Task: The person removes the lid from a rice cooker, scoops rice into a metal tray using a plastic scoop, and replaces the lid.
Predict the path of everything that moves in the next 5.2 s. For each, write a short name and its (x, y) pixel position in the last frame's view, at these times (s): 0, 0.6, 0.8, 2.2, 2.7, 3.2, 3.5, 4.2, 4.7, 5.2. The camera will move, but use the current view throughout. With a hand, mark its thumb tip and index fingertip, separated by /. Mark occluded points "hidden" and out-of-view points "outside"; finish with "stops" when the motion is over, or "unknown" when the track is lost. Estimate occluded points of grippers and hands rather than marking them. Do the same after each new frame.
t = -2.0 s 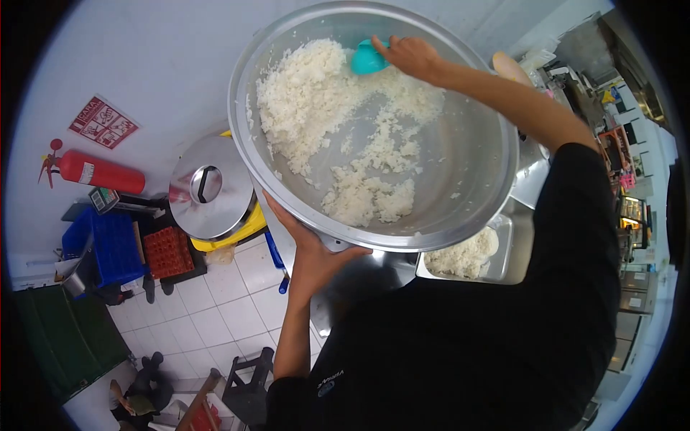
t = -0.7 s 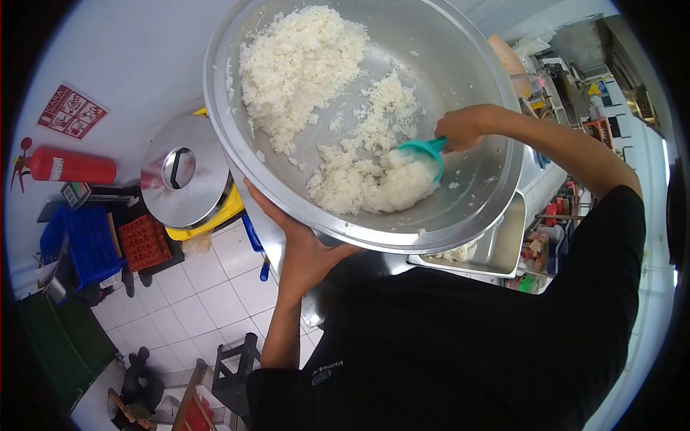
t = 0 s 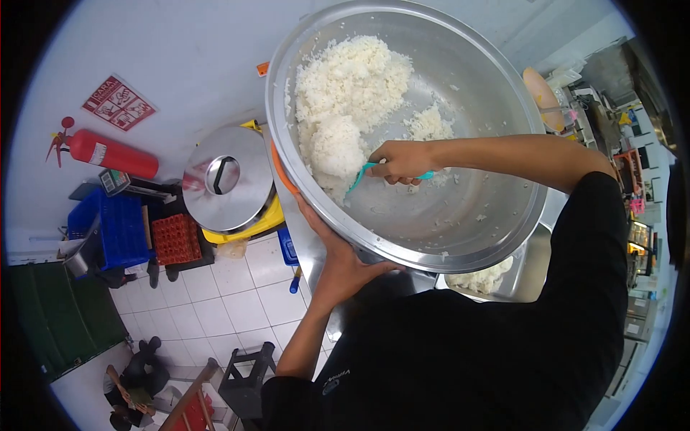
teal plastic scoop: (364, 172) (454, 135) (576, 189) (603, 177) (402, 83) (369, 141) (387, 189) (439, 116) (444, 198) (353, 167)
left hand: (388, 263)/(347, 215) (402, 266)/(306, 208) (391, 260)/(308, 211) (395, 261)/(311, 215) (391, 260)/(324, 210) (380, 257)/(369, 228) (381, 257)/(363, 216) (377, 254)/(363, 220) (388, 261)/(315, 206) (384, 258)/(355, 209)
right hand: (371, 174)/(382, 182) (471, 144)/(456, 149) (580, 201)/(566, 207) (605, 213)/(607, 193) (421, 89)/(428, 86) (388, 144)/(395, 136) (404, 187)/(411, 181) (471, 117)/(467, 110) (470, 196)/(487, 198) (376, 181)/(393, 190)

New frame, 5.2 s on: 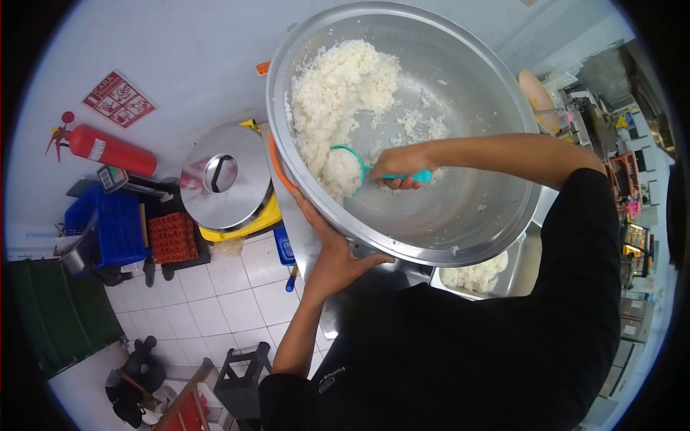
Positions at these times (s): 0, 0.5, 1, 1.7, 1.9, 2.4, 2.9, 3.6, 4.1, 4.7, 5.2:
teal plastic scoop: (349, 167) (382, 121) (592, 237) (512, 250) (521, 238) (526, 117) (361, 93) (362, 168) (415, 173) (559, 259) (509, 256)
left hand: (378, 256)/(351, 208) (389, 259)/(308, 201) (374, 250)/(317, 204) (377, 249)/(314, 208) (382, 251)/(308, 209) (392, 261)/(308, 205) (379, 259)/(338, 205) (380, 256)/(315, 201) (384, 258)/(308, 203) (369, 250)/(341, 213) (371, 250)/(329, 208)
right hand: (371, 181)/(388, 190) (405, 150)/(422, 162) (582, 262)/(574, 270) (511, 269)/(513, 265) (527, 248)/(527, 247) (565, 155)/(565, 128) (390, 98)/(402, 93) (374, 172)/(389, 165) (434, 186)/(454, 195) (559, 273)/(561, 265) (509, 273)/(509, 278)

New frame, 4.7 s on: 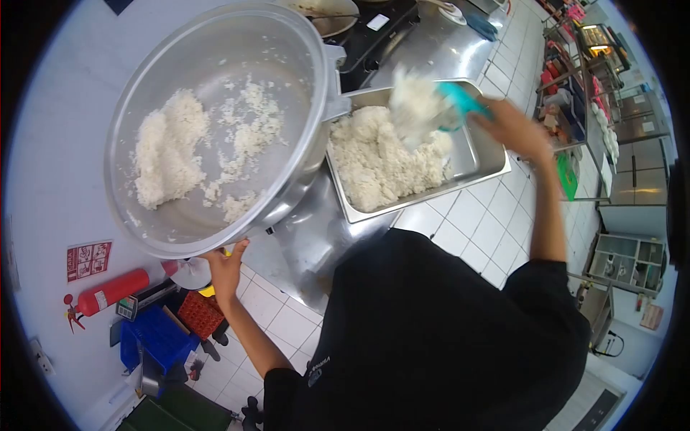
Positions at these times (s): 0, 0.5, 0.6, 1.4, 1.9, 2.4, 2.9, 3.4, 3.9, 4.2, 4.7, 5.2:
teal plastic scoop: (457, 102) (399, 141) (385, 158) (371, 173) (180, 69) (184, 104) (181, 162) (204, 172) (225, 125) (227, 91) (382, 102) (459, 122)
left hand: (245, 240)/(210, 229) (244, 239)/(199, 233) (244, 240)/(198, 234) (249, 242)/(227, 229) (238, 244)/(167, 249) (211, 257)/(145, 228) (206, 259)/(137, 231) (209, 259)/(144, 231) (210, 254)/(156, 226) (214, 252)/(177, 224) (226, 249)/(217, 244) (354, 205)/(351, 204)
right hand: (469, 118)/(470, 106) (409, 160)/(423, 161) (398, 170)/(411, 167) (383, 175)/(399, 173) (199, 62)/(203, 36) (196, 94)/(210, 88) (185, 162)/(202, 152) (209, 165)/(228, 150) (224, 150)/(228, 148) (225, 120)/(227, 115) (544, 53)/(537, 44) (476, 136)/(478, 132)

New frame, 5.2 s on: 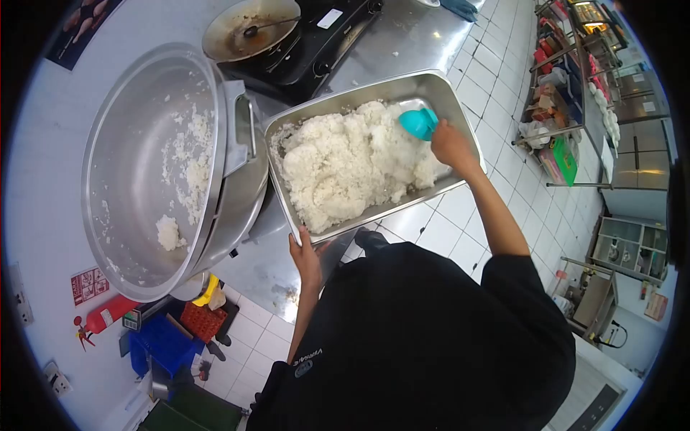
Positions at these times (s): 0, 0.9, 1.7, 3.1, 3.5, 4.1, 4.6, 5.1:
teal plastic scoop: (419, 124) (235, 23) (136, 200) (144, 181) (177, 236) (138, 197) (188, 233) (153, 111)
left hand: (301, 229)/(303, 226) (297, 239)/(293, 234) (207, 276)/(172, 274) (196, 282)/(153, 279) (202, 273)/(179, 258) (206, 273)/(194, 259) (201, 275)/(176, 259) (195, 274)/(158, 280)
right hand: (440, 138)/(443, 132) (300, 43)/(300, 23) (150, 190)/(147, 187) (142, 176)/(153, 162) (174, 223)/(179, 207) (142, 187)/(144, 174) (191, 227)/(204, 213) (169, 140)/(190, 131)

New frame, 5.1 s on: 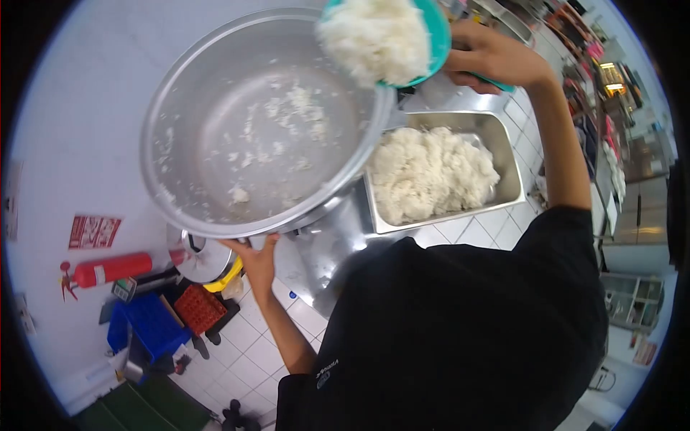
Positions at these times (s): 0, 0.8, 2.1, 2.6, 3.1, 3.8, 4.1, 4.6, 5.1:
teal plastic scoop: (415, 43) (442, 167) (460, 243) (458, 288) (464, 356) (206, 113) (222, 112) (304, 158) (298, 133)
round steel rice cooker lid with black handle: (201, 254) (201, 254) (196, 256) (106, 164) (263, 65) (244, 95) stops
left hand: (274, 232)/(215, 232) (299, 259)/(286, 251) (175, 252)/(178, 258) (41, 210)/(45, 188) (249, 36)/(236, 36) (137, 112)/(148, 90) (205, 213)/(187, 174) (276, 195)/(238, 167) (329, 153)/(262, 150)
right hand: (437, 69)/(426, 75) (463, 179)/(464, 161) (441, 289)/(470, 274) (435, 321)/(456, 306) (440, 376)/(453, 362) (238, 109)/(239, 88) (230, 140)/(248, 76) (319, 198)/(333, 118) (464, 177)/(461, 128)

